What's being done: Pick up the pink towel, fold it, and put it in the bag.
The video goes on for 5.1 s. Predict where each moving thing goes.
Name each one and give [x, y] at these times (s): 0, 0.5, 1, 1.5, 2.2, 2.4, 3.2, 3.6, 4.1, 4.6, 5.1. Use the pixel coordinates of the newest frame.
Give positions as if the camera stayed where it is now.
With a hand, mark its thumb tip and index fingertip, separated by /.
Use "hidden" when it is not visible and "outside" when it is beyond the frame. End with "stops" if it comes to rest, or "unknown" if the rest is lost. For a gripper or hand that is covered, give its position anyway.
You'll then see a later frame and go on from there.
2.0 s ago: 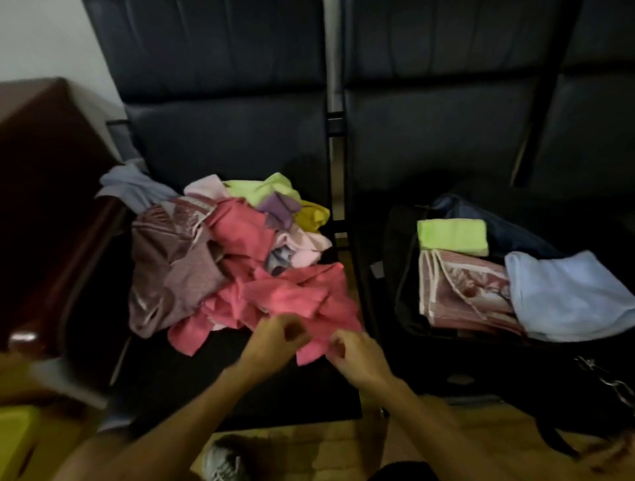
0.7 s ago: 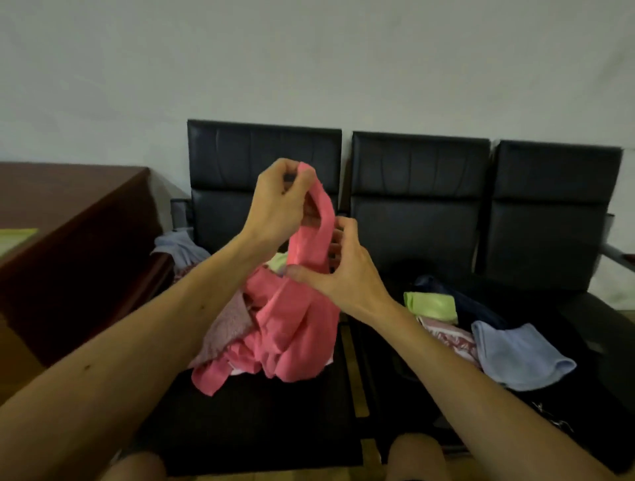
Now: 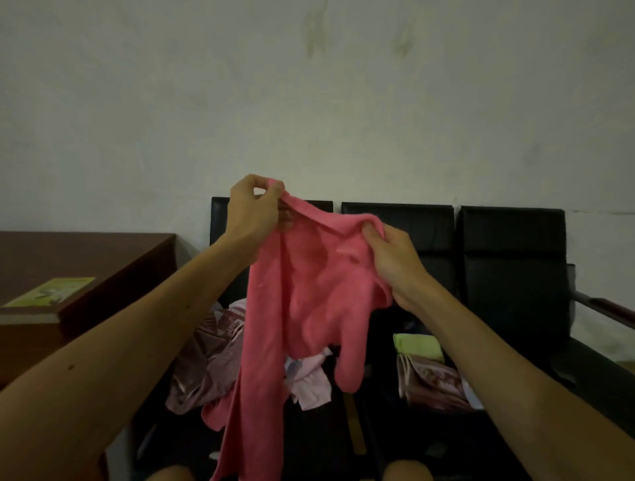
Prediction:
bright pink towel: [303, 293] [319, 366] [305, 354] [270, 389] [274, 378] [291, 378] [284, 385] [304, 405] [294, 437] [295, 440] [291, 431]
left hand: [279, 183]/[279, 190] [265, 219]/[279, 259] [254, 304]/[256, 262] [278, 252]/[268, 248] [297, 306]/[287, 283] [281, 320]/[282, 294] [222, 286]/[218, 290] [206, 307]/[216, 312] [224, 350]/[234, 363] [226, 376]/[236, 385] [267, 392]/[277, 393]
right hand: [363, 224]/[349, 237] [332, 190]/[317, 206] [337, 200]/[313, 205] [311, 313]/[330, 298] [312, 296]/[307, 303] [316, 291]/[315, 297] [352, 259]/[367, 262] [358, 292]/[374, 303] [379, 359]/[383, 378] [357, 372]/[354, 386] [316, 397]/[313, 405]

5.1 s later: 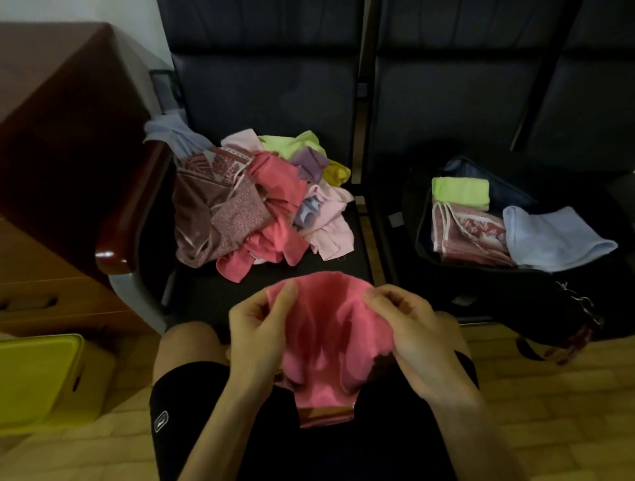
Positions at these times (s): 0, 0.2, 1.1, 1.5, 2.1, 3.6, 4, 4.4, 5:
bright pink towel: [329, 337] [332, 338] [334, 337] [327, 313] [330, 275] [338, 278] [359, 295] [363, 264] [320, 305]
left hand: [292, 285]/[305, 287] [335, 301]/[344, 291] [336, 295]/[349, 291] [323, 246]/[334, 254] [268, 205]/[265, 218] [304, 170]/[327, 180] [267, 222]/[287, 221] [298, 230]/[360, 258] [315, 230]/[322, 238]
right hand: [360, 294]/[358, 308] [346, 291]/[337, 297] [353, 290]/[358, 287] [346, 312]/[344, 297] [372, 239]/[372, 207] [343, 302]/[338, 294] [371, 228]/[353, 235] [389, 172]/[374, 188] [343, 253]/[332, 253]

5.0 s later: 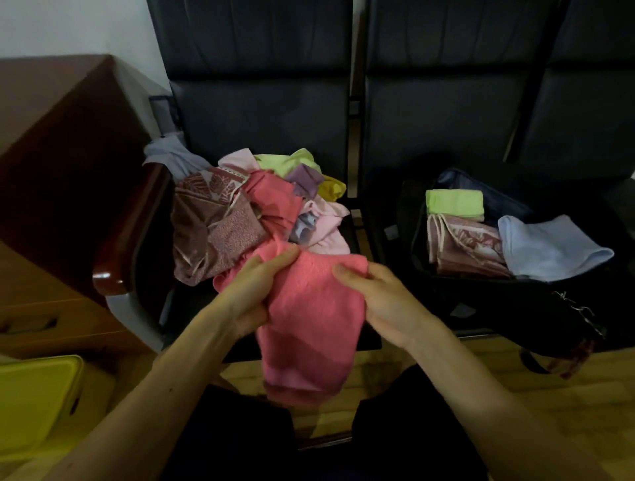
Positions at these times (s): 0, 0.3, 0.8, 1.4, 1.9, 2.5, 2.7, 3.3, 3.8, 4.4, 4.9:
bright pink towel: [310, 322] [319, 303] [321, 283] [304, 258] [322, 281] [324, 270] [327, 268] [327, 304] [348, 315] [342, 330] [327, 310]
left hand: [303, 247]/[311, 255] [311, 264]/[319, 252] [291, 218]/[302, 220] [276, 179]/[279, 177] [284, 223]/[288, 219] [288, 206]/[265, 223] [293, 204]/[300, 209] [282, 167]/[296, 176] [272, 192]/[305, 209] [324, 309]/[333, 310] [305, 263]/[287, 254]
right hand: [331, 270]/[321, 270] [345, 240]/[336, 239] [361, 214]/[358, 208] [358, 184]/[370, 174] [360, 216]/[366, 196] [379, 205]/[384, 206] [386, 219]/[382, 230] [377, 325]/[350, 298] [386, 320]/[347, 281] [372, 261]/[354, 262] [361, 257]/[386, 247]

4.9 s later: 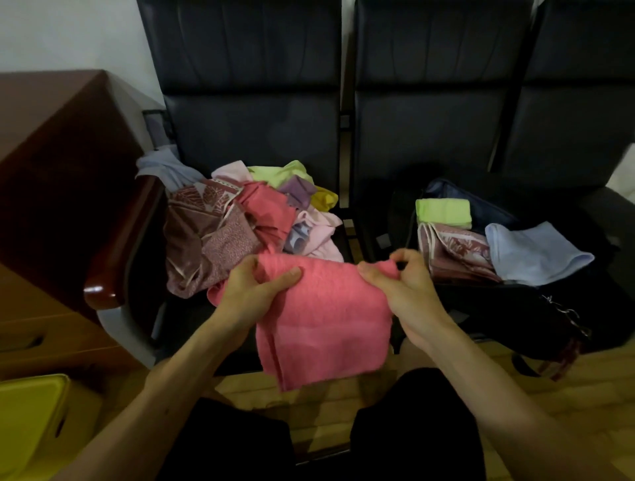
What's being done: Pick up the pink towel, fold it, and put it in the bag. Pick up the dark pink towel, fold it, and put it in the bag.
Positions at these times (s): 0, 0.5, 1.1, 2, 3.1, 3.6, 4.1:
bright pink towel: [325, 317] [322, 248] [334, 247] [388, 275] [455, 257] [453, 251] [456, 258]
left hand: [303, 271]/[284, 263] [277, 206]/[271, 175] [293, 195]/[282, 176] [345, 210]/[368, 223] [450, 248]/[433, 234] [427, 230]/[413, 215] [261, 255]/[260, 259]
right hand: [357, 265]/[381, 254] [352, 220]/[359, 180] [385, 206]/[391, 213] [432, 258]/[421, 243] [485, 248]/[489, 243] [467, 234]/[483, 226] [282, 258]/[280, 254]

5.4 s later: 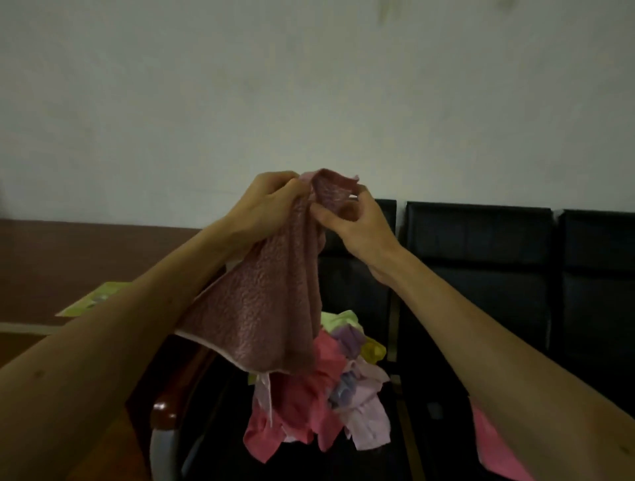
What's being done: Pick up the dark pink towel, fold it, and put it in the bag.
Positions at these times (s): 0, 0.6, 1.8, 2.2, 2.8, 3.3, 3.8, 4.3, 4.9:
dark pink patterned towel: [273, 293] [332, 345] [376, 459] outside outside outside outside outside outside
left hand: [303, 184]/[306, 205] [362, 247]/[372, 226] [232, 378]/[248, 347] [257, 374]/[265, 397] [274, 434]/[284, 440] outside outside [344, 477]/[364, 467] [324, 407]/[337, 425]
right hand: [310, 206]/[329, 189] [342, 155]/[339, 165] [551, 334]/[539, 344] [530, 405]/[523, 425] [451, 460]/outside outside outside outside [385, 427]/[389, 419]

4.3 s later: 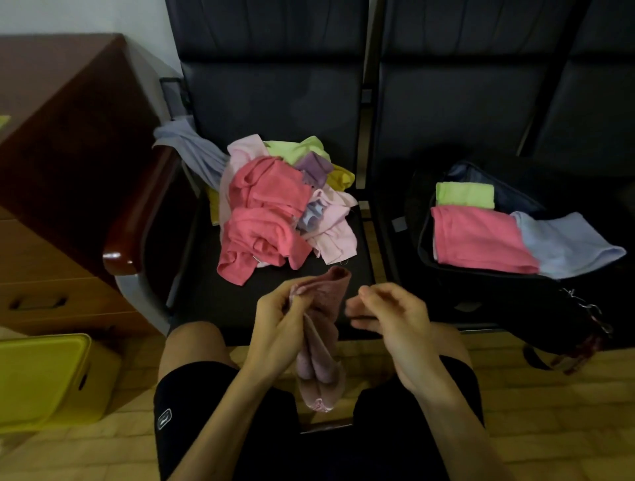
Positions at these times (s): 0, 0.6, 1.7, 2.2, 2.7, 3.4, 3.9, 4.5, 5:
dark pink patterned towel: [319, 332] [310, 293] [345, 304] [314, 301] [327, 294] [338, 275] [354, 278] [327, 298] [326, 290]
left hand: [306, 290]/[325, 279] [276, 233]/[294, 248] [288, 235]/[295, 261] [276, 231]/[295, 237] [255, 227]/[289, 232] [321, 289]/[333, 284] [337, 310]/[349, 309] [318, 285]/[320, 260] [309, 239]/[312, 228]
right hand: [361, 289]/[355, 294] [347, 243]/[351, 235] [392, 227]/[379, 247] [337, 324]/[337, 331] [344, 259]/[324, 277] [370, 202]/[346, 209] [430, 191]/[373, 204] [351, 278]/[339, 265] [373, 244]/[364, 228]

